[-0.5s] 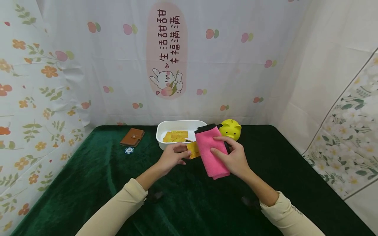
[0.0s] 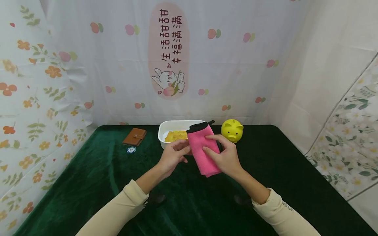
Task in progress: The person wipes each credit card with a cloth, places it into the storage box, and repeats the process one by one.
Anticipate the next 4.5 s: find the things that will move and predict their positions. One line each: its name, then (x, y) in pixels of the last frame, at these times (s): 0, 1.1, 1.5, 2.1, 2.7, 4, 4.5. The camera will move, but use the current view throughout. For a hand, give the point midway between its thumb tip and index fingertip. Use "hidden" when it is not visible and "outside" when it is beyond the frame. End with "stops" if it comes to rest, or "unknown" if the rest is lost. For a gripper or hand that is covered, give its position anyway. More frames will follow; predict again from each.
pink cloth with black edge: (204, 149) (218, 147) (217, 147) (213, 146) (199, 144) (211, 143) (221, 146)
gold credit card: hidden (191, 137) (191, 137) (190, 136) hidden (181, 133) (181, 136)
left hand: (193, 145) (181, 140) (183, 141) (182, 141) (186, 141) (175, 133) (173, 132)
right hand: (207, 144) (220, 139) (219, 140) (216, 140) (202, 138) (213, 137) (224, 140)

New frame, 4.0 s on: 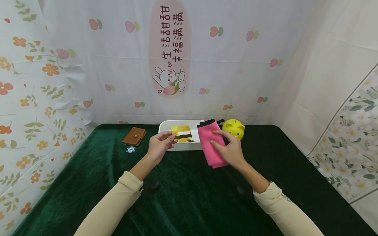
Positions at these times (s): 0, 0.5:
pink cloth with black edge: (212, 144) (222, 147)
right hand: (214, 137) (225, 141)

